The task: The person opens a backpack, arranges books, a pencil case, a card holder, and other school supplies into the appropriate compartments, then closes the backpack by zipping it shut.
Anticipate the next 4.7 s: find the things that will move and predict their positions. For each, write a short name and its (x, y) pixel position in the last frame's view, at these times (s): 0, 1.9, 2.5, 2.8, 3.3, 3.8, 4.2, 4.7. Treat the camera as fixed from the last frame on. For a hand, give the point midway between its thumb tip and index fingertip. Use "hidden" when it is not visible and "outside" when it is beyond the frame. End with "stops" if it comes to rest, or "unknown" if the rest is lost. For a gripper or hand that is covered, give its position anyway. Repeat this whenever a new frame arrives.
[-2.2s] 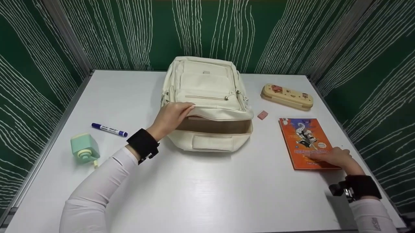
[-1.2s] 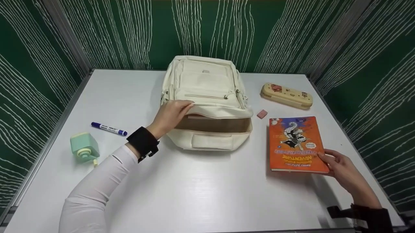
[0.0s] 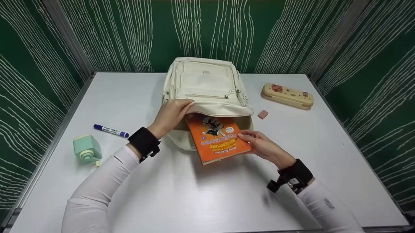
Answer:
orange book: (216, 135) (196, 116) hidden hidden hidden hidden hidden hidden
left hand: (203, 103) (202, 105) (202, 111) (203, 121) (201, 130) stops
right hand: (245, 133) (228, 111) (239, 117) (240, 125) (241, 127) (260, 106) (255, 107) (256, 106)

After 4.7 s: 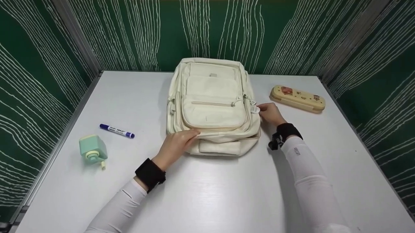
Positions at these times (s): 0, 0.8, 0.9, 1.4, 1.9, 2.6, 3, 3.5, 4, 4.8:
right hand: (264, 109) (270, 113) (272, 114) (273, 119) (273, 123) (273, 142) (262, 148) (241, 147) (222, 146) (236, 139)

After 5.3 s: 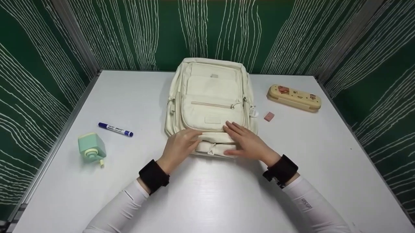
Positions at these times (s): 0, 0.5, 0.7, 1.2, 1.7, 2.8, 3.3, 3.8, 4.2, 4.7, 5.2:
left hand: (210, 137) (222, 148) (222, 145) (217, 146) (209, 145) (188, 140) (169, 124) (164, 116) (164, 111) (166, 102) (168, 96)

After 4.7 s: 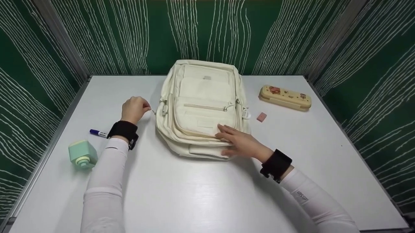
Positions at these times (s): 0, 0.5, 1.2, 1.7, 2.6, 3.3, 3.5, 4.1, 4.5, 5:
left hand: (159, 106) (161, 100) (162, 106) (191, 123) unknown
right hand: (227, 144) (227, 144) (228, 144) (227, 143) (230, 134) (251, 106) (251, 105) (251, 105) (253, 108) (255, 118)

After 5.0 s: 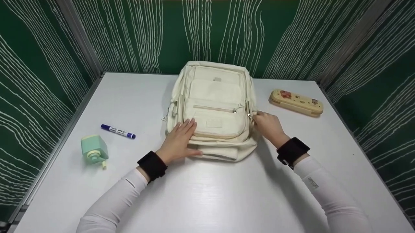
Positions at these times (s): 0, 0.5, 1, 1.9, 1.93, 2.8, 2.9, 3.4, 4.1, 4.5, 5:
right hand: (266, 121) (266, 133) (263, 139) (261, 141) (260, 142) (222, 144) (221, 143) (229, 142) unknown

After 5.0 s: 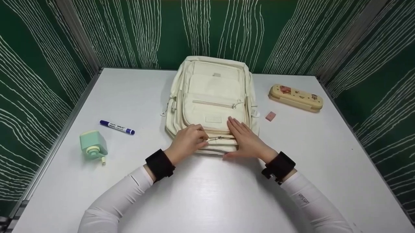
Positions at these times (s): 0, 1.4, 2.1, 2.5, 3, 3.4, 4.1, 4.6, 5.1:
left hand: (216, 141) (180, 127) (176, 127) (175, 126) (174, 121) (175, 126) (181, 128) (180, 119) (176, 100)

